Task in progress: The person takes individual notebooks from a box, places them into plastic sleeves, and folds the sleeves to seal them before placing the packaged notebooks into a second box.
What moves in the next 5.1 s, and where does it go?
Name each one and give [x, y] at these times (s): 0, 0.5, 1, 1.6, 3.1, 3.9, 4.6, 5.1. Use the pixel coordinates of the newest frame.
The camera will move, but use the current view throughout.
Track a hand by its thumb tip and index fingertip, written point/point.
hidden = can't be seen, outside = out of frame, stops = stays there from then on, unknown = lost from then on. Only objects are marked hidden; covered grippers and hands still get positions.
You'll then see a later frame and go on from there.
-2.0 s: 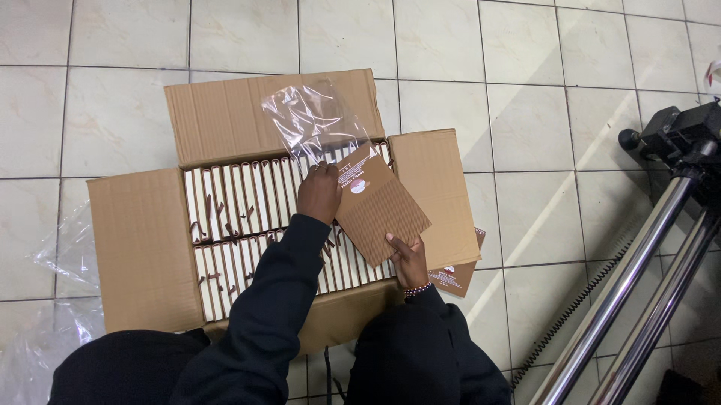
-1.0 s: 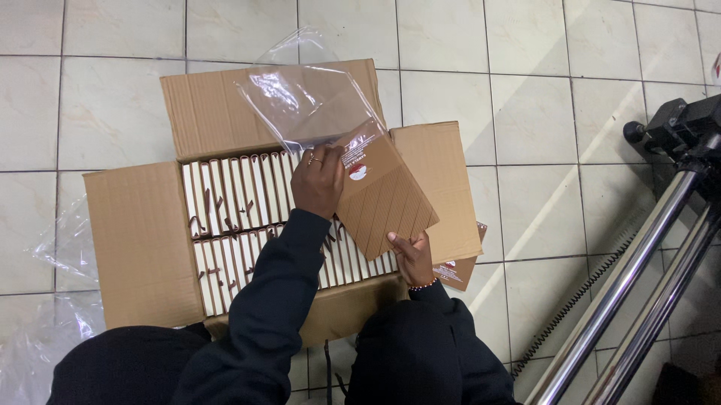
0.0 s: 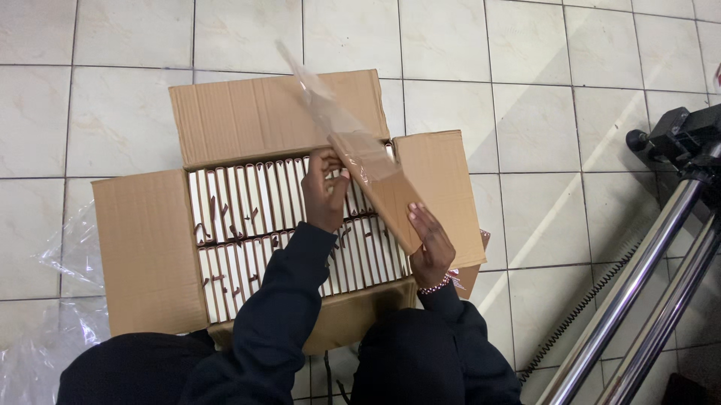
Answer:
brown notebook: [377, 191] [375, 200] [379, 197] [380, 199] [375, 199] [370, 184] [356, 189] [368, 178]
clear plastic sleeve: [338, 118] [332, 132] [332, 130] [334, 133] [331, 133] [334, 127] [315, 132] [334, 124]
left hand: [346, 171]/[338, 156] [343, 206]/[318, 187] [339, 199]/[344, 187] [343, 203]/[346, 199] [350, 197]/[349, 196] [351, 189]/[348, 184] [353, 179]/[353, 181] [355, 181]/[351, 183]
right hand: [420, 226]/[407, 216] [403, 232]/[428, 210] [410, 238]/[410, 219] [412, 229]/[415, 234] [400, 232]/[406, 221] [397, 224]/[404, 211] [384, 234]/[393, 217] [390, 223]/[400, 207]

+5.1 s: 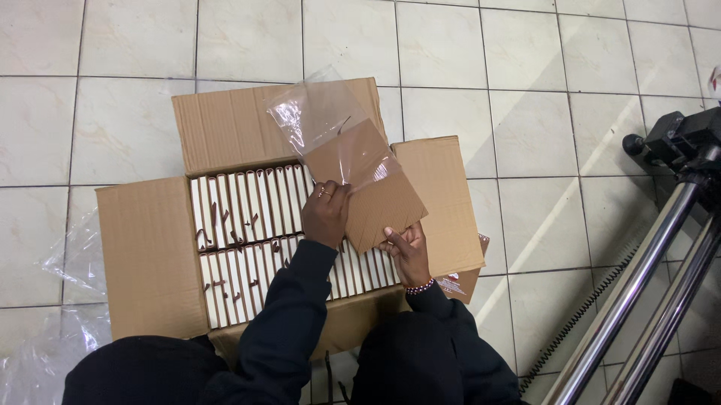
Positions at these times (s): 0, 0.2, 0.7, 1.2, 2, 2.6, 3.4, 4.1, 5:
brown notebook: [365, 186] [363, 188] [365, 184] [348, 193] [353, 179] [362, 182] [371, 216] [371, 186] [390, 158]
clear plastic sleeve: [331, 133] [328, 136] [335, 133] [314, 150] [343, 171] [354, 175] [363, 208] [364, 183] [384, 153]
left hand: [352, 188]/[348, 191] [350, 191]/[348, 192] [349, 190]/[349, 187] [361, 191]/[360, 192] [384, 199]/[383, 200] [391, 202]/[389, 204] [377, 197]/[377, 198] [393, 206]/[392, 205] [390, 219]/[396, 206]
right hand: [388, 229]/[397, 214] [389, 230]/[397, 217] [387, 225]/[397, 210] [376, 236]/[386, 220] [383, 213]/[389, 188] [393, 215]/[391, 187] [400, 229]/[385, 211] [400, 236]/[394, 218] [420, 212]/[422, 204]

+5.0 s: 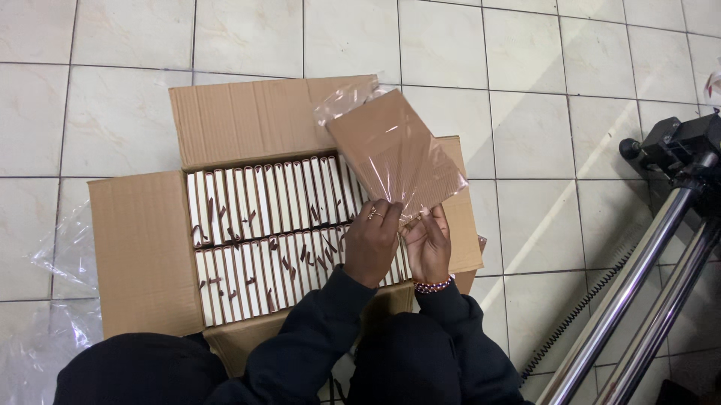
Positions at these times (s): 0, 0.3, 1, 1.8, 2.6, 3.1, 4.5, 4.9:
brown notebook: [394, 155] [381, 189] [384, 216] [367, 231] [344, 226] [337, 227] [323, 173] [328, 184]
clear plastic sleeve: [389, 151] [376, 188] [380, 212] [369, 228] [348, 225] [340, 219] [323, 173] [328, 184]
left hand: [393, 217]/[400, 205] [391, 217]/[394, 211] [345, 223]/[350, 219] [320, 220]/[328, 214] [310, 190]/[326, 204] [295, 150]/[290, 128] [341, 247]/[343, 222] [323, 238]/[320, 238]
right hand: [423, 211]/[425, 203] [433, 205]/[423, 195] [423, 208]/[411, 176] [426, 221]/[422, 226] [402, 277]/[382, 219] [388, 202]/[385, 195] [374, 222]/[371, 220] [371, 216]/[372, 215]

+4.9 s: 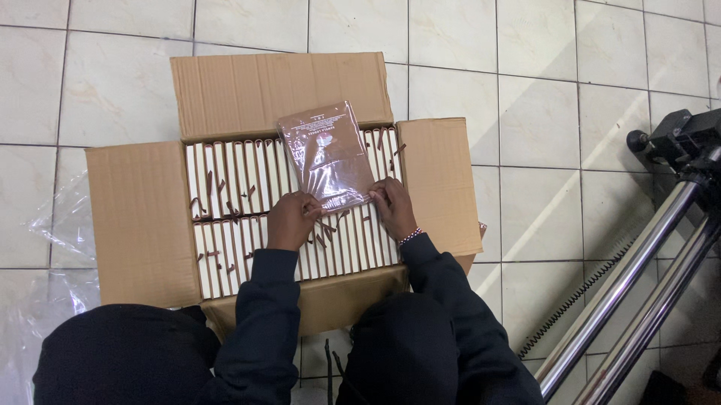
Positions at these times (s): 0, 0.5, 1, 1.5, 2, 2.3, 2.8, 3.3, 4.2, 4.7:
brown notebook: [328, 158] [325, 157] [324, 156] [325, 156] [328, 155] [329, 156] [334, 154] [399, 183] [471, 257] [455, 259]
clear plastic sleeve: [328, 158] [325, 157] [324, 156] [325, 156] [328, 155] [329, 156] [334, 154] [399, 183] [471, 257] [455, 259]
left hand: [321, 212]/[319, 212] [310, 210]/[307, 209] [310, 208]/[304, 210] [312, 206]/[309, 207] [323, 200]/[299, 188] [315, 201]/[296, 187] [333, 193]/[305, 184] [367, 227]/[371, 187] [338, 169]/[332, 161] [335, 177]/[333, 166]
right hand: [370, 192]/[372, 191] [371, 176]/[380, 179] [335, 222]/[332, 195] [354, 209]/[375, 181] [341, 221]/[341, 195] [348, 214]/[358, 186] [375, 199]/[390, 175] [417, 222]/[423, 200] [475, 281]/[489, 277] [457, 271]/[473, 260]

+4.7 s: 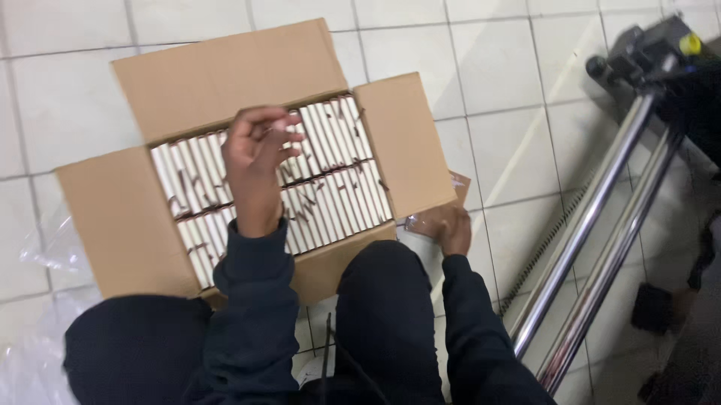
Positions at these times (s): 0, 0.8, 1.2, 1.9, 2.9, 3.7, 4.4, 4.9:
clear plastic sleeve: hidden hidden hidden outside outside outside outside [84, 393]
left hand: [282, 121]/[278, 111] outside [99, 394]/[90, 385] outside outside outside outside outside
right hand: [442, 217]/[456, 204] [164, 330]/[159, 314] outside outside outside outside outside outside/[1, 264]

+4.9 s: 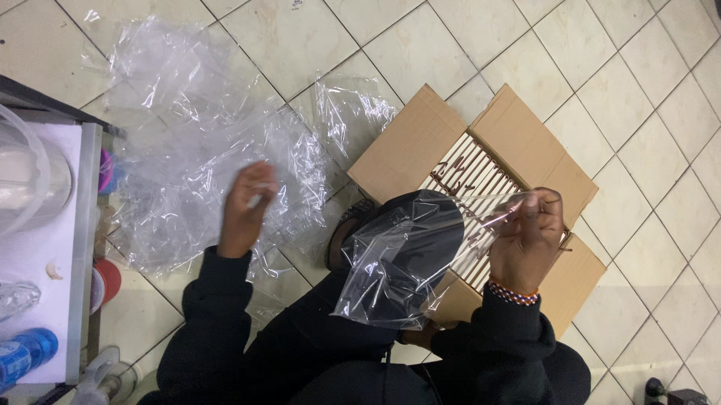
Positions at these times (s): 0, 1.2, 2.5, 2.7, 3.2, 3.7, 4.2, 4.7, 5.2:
clear plastic sleeve: [419, 253] [598, 241] [534, 211] [521, 204] [530, 208] [530, 205] [534, 205] [533, 204] [528, 195]
brown notebook: hidden hidden [553, 256] [553, 256] [553, 257] [577, 260] [555, 258] [650, 286] [543, 285]
left hand: [274, 189]/[264, 163] [543, 200]/[546, 169] [512, 207]/[521, 206] [500, 216]/[510, 213] [509, 215]/[519, 214] [508, 213]/[519, 212] [512, 213]/[522, 211] [514, 209]/[523, 207] [508, 207]/[516, 204]
right hand: [538, 195]/[534, 195] [639, 290]/[642, 288] [544, 270]/[548, 271] [555, 263]/[563, 260] [564, 250]/[564, 256] [599, 261]/[590, 264] [556, 254]/[566, 255] [646, 288]/[659, 283] [558, 288]/[578, 295]

